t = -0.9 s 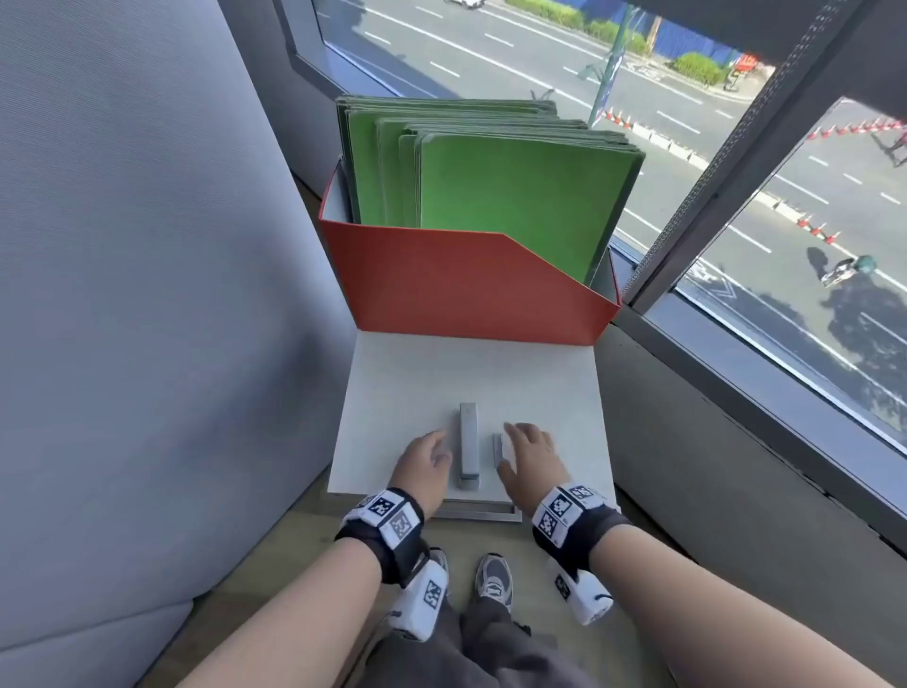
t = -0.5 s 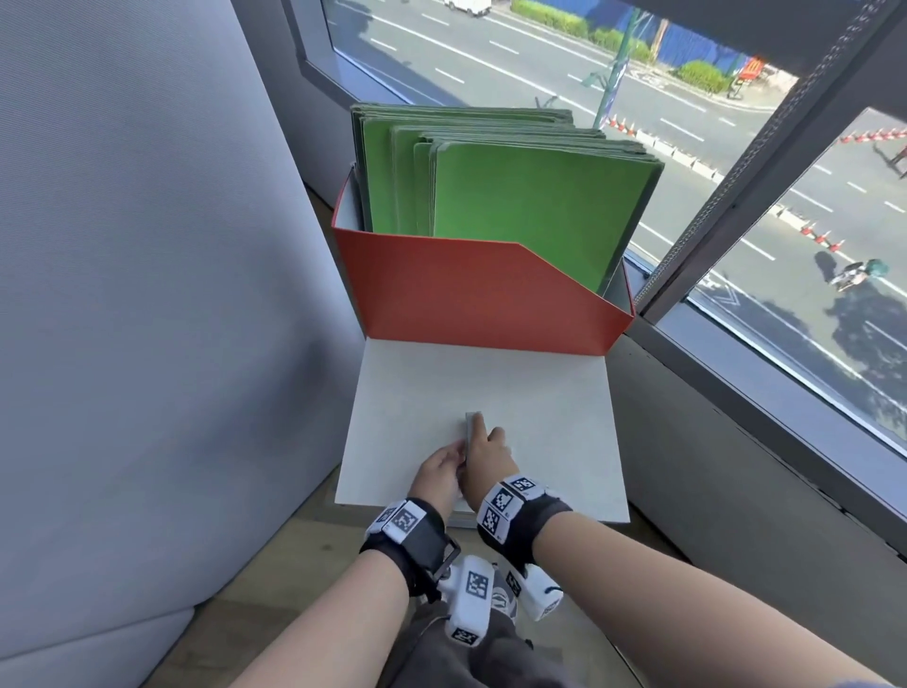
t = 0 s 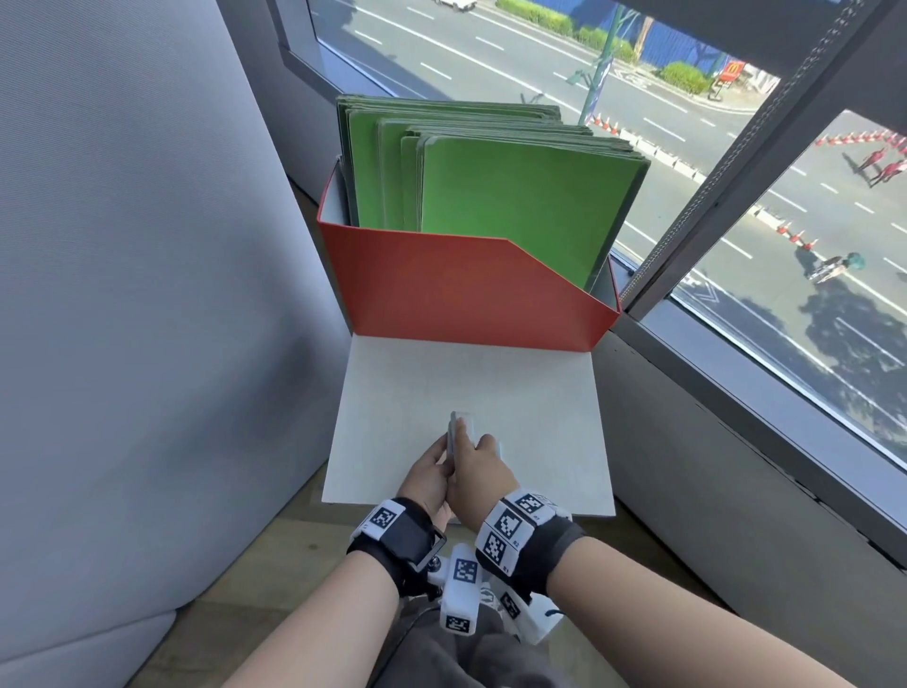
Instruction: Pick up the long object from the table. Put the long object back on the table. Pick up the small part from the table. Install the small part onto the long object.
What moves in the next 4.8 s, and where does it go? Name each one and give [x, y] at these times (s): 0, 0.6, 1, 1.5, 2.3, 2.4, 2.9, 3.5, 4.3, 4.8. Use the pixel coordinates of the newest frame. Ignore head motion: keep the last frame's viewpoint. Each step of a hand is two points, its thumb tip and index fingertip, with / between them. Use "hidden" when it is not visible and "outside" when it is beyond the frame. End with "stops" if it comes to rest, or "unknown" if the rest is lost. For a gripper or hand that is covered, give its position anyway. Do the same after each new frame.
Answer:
grey metal stapler: [456, 441] [453, 465] [465, 440] [463, 440] [466, 430] [465, 431] [467, 428] [464, 421] [470, 432] [468, 427]
small strip of staples: [495, 457] [495, 457] [495, 457] [495, 457] [498, 446] [497, 432] [472, 435] hidden hidden hidden
right hand: [461, 477]/[461, 415] [459, 437]/[470, 451] [467, 374]/[472, 366] [461, 370]/[472, 360] [505, 446]/[505, 439] [502, 430]/[506, 425] [476, 435]/[475, 428] [468, 461]/[467, 448] [478, 368]/[493, 357] [464, 361]/[463, 348]

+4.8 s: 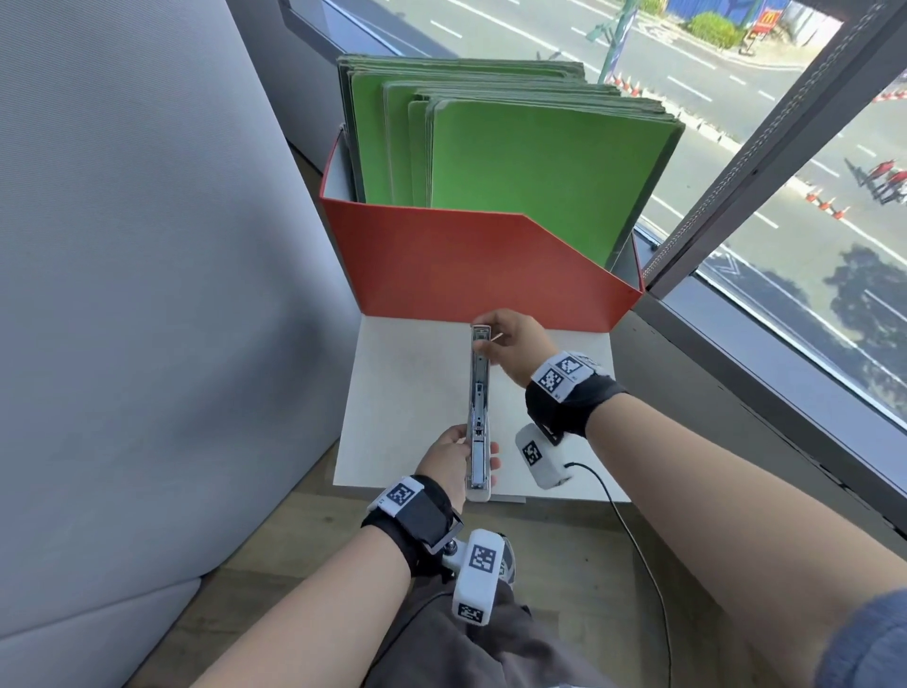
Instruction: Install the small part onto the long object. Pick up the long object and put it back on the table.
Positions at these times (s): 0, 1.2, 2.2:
grey metal stapler: [480, 413] [478, 426] [429, 343]
left hand: [468, 454]/[485, 433] [493, 414]/[494, 415] [431, 350]/[415, 347]
right hand: [477, 345]/[476, 331] [488, 447]/[483, 420] [434, 370]/[432, 351]

